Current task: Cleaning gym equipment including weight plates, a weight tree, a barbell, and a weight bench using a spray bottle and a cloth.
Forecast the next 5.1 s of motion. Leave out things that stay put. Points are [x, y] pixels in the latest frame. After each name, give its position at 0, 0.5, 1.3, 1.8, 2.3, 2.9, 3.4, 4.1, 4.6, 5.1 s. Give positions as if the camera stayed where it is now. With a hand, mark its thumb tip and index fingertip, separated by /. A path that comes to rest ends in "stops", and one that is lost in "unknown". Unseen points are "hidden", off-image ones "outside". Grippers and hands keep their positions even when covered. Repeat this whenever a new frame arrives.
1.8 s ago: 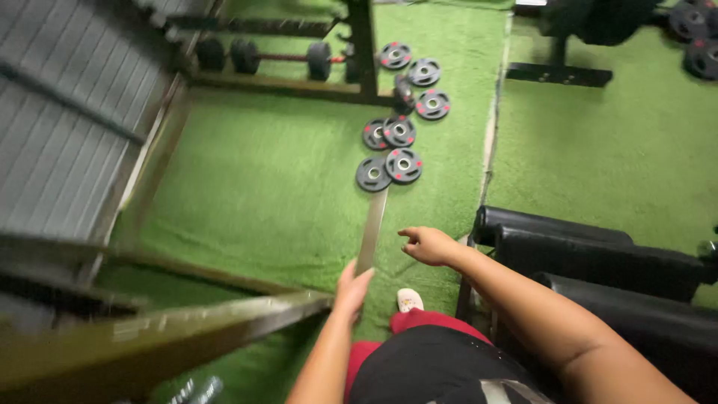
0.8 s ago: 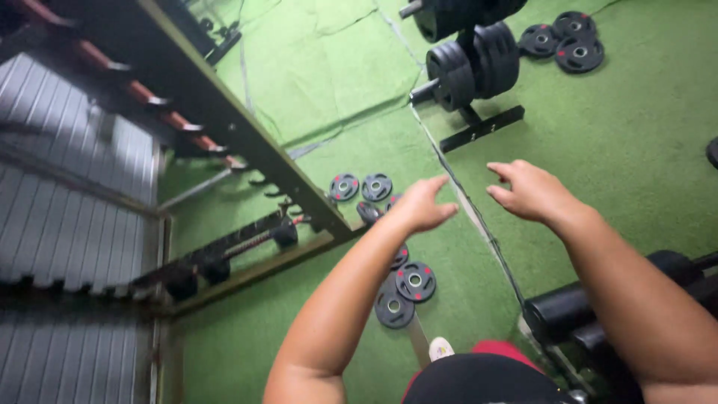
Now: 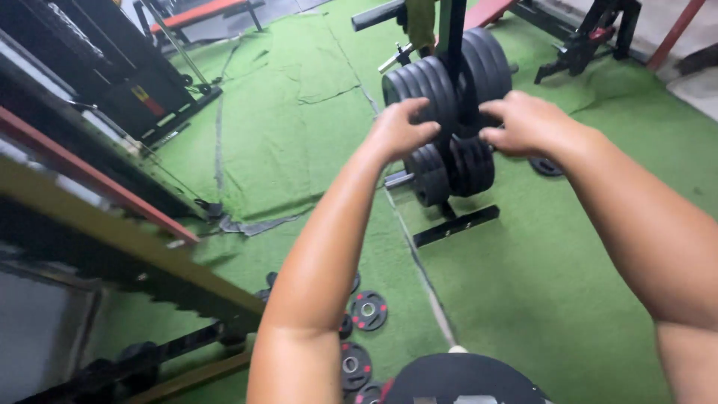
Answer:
olive green cloth: [421, 22] [421, 22] [412, 16] [412, 1] [449, 77] [451, 61] [444, 73] [433, 77] [441, 78] [439, 65]
left hand: [437, 130]/[425, 101] [431, 57]/[419, 45] [423, 32]/[422, 36] [422, 41]/[421, 41] [453, 57]/[450, 70] [446, 76]/[442, 72] [441, 63]/[437, 74] [432, 77]/[434, 81] [424, 75]/[429, 81] [418, 53]/[419, 60]
right hand: [484, 139]/[482, 109] [461, 69]/[460, 41] [420, 12]/outside [432, 35]/[414, 17] [454, 78]/[443, 73] [463, 66]/[458, 56] [455, 64]/[455, 55] [438, 78]/[442, 75] [452, 64]/[448, 66] [442, 73]/[436, 67]

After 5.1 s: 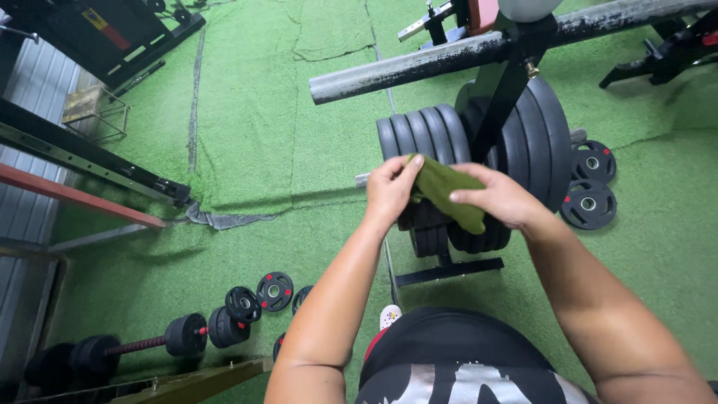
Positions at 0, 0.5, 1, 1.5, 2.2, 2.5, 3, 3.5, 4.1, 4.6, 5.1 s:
olive green cloth: [449, 191] [414, 201] [448, 183] [432, 178] [460, 175] [448, 146] [428, 168] [426, 151] [421, 127] [436, 247] [548, 150]
left hand: [419, 159]/[421, 162] [444, 155]/[447, 145] [424, 163]/[432, 161] [415, 143]/[420, 133] [424, 159]/[413, 149] [421, 118]/[421, 95] [409, 203]/[414, 192] [426, 193]/[424, 162] [420, 163]/[417, 133] [433, 238]/[439, 226] [507, 165]/[506, 150]
right hand: [453, 197]/[447, 174] [437, 174]/[423, 129] [467, 149]/[477, 134] [459, 163]/[454, 161] [488, 150]/[467, 133] [495, 99]/[495, 90] [471, 194]/[464, 187] [429, 184]/[428, 155] [422, 154]/[425, 130] [446, 231]/[435, 230] [551, 165]/[574, 137]

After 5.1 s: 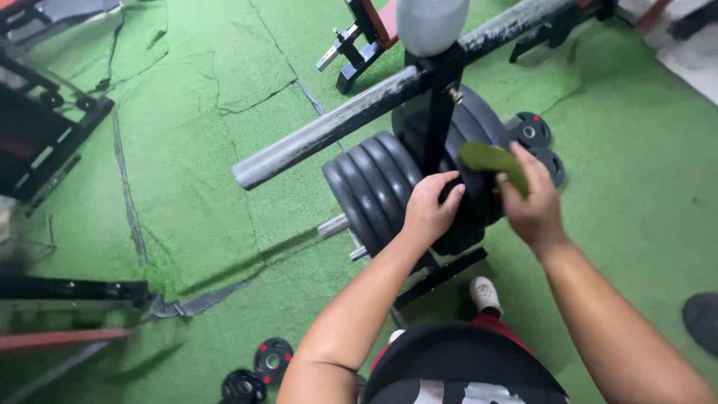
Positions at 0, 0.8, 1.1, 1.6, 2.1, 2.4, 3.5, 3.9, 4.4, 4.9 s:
olive green cloth: [495, 164] [445, 101] [489, 142] [451, 100] [439, 112] [438, 120] [537, 40] [486, 26] [527, 19] [556, 2]
left hand: [462, 188]/[456, 173] [499, 193]/[466, 161] [474, 187]/[461, 165] [483, 194]/[462, 156] [447, 115]/[410, 112] [449, 87]/[425, 91] [442, 92]/[412, 95] [492, 122]/[419, 107] [513, 120]/[488, 67] [506, 90]/[503, 36]
right hand: [503, 178]/[514, 146] [442, 116]/[432, 101] [500, 178]/[480, 153] [446, 129]/[433, 113] [449, 115]/[434, 111] [444, 97]/[426, 98] [522, 88]/[526, 62] [473, 78]/[480, 40] [494, 62]/[504, 40] [550, 32]/[559, 15]

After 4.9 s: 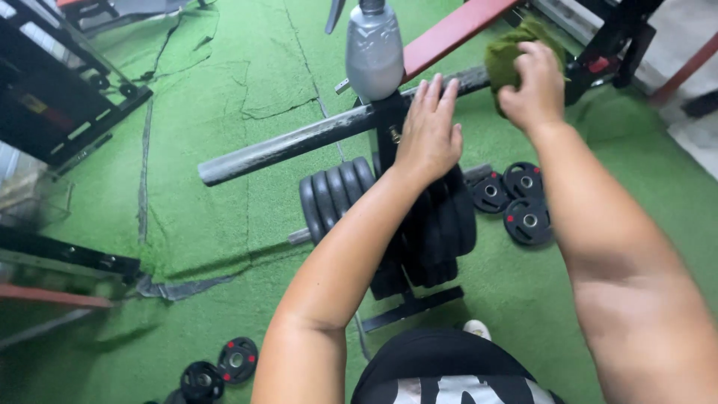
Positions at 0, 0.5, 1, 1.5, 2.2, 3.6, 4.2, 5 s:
olive green cloth: [516, 58] [497, 63] [496, 50] [546, 47] [490, 97] [419, 162] [492, 224] outside
translucent spray bottle with grey trigger: [374, 45] [374, 45] [374, 45] [374, 45] [374, 45] [374, 45] [377, 13] outside
left hand: [455, 127]/[452, 79] [468, 112]/[452, 58] [487, 129]/[457, 55] [485, 129]/[458, 54] [485, 138]/[468, 77] [423, 177]/[423, 166] [417, 42]/[344, 7] outside
right hand: [511, 84]/[518, 70] [488, 97]/[487, 64] [486, 71]/[495, 46] [549, 22]/[537, 23] [504, 86]/[484, 74] [416, 183]/[426, 152] [508, 230]/[495, 206] outside

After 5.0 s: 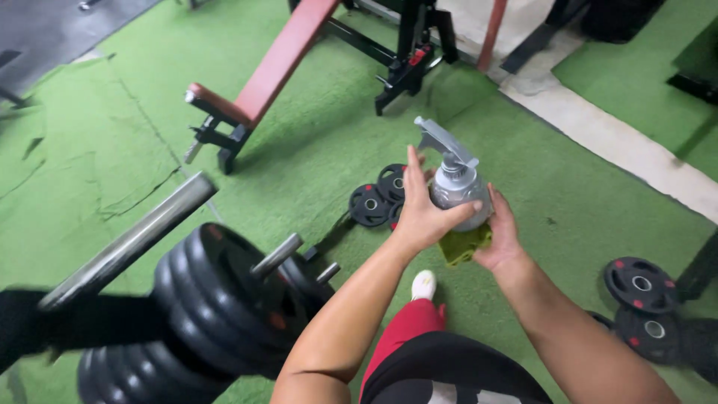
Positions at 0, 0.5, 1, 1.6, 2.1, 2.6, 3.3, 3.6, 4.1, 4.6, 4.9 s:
olive green cloth: [466, 240] [500, 117] [561, 36] outside outside outside outside outside outside outside outside
translucent spray bottle with grey trigger: [458, 185] [490, 75] [510, 39] outside outside outside outside outside outside outside outside
left hand: [476, 211]/[411, 147] [494, 52]/[457, 24] [524, 11]/outside outside outside outside outside outside outside outside outside
right hand: [495, 183]/[456, 182] [513, 78]/[489, 82] [579, 12]/[555, 18] outside outside outside outside outside outside outside outside

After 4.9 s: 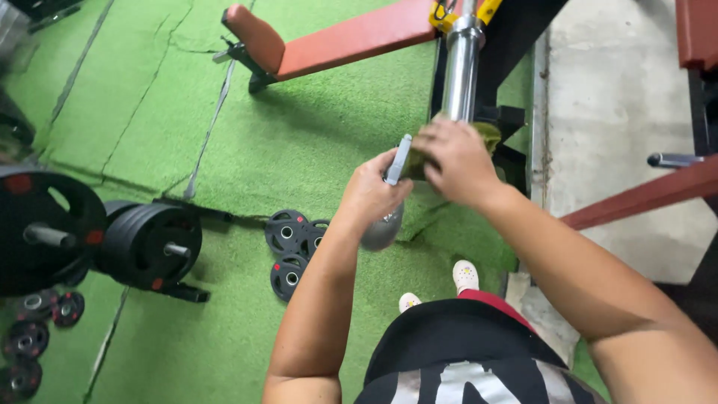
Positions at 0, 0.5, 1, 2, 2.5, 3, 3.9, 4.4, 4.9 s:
olive green cloth: [443, 148] [447, 71] [492, 102] hidden hidden hidden outside [484, 96] [503, 73]
translucent spray bottle with grey trigger: [386, 209] [390, 191] [455, 134] [609, 5] outside outside [560, 77] [532, 131] [527, 134]
left hand: [409, 183]/[403, 150] [419, 166]/[416, 124] [495, 96]/[485, 49] outside outside outside [579, 46]/[567, 21] [545, 107]/[529, 92] [537, 108]/[521, 89]
right hand: [436, 155]/[426, 136] [449, 78]/[451, 56] [510, 70]/[494, 70] unknown

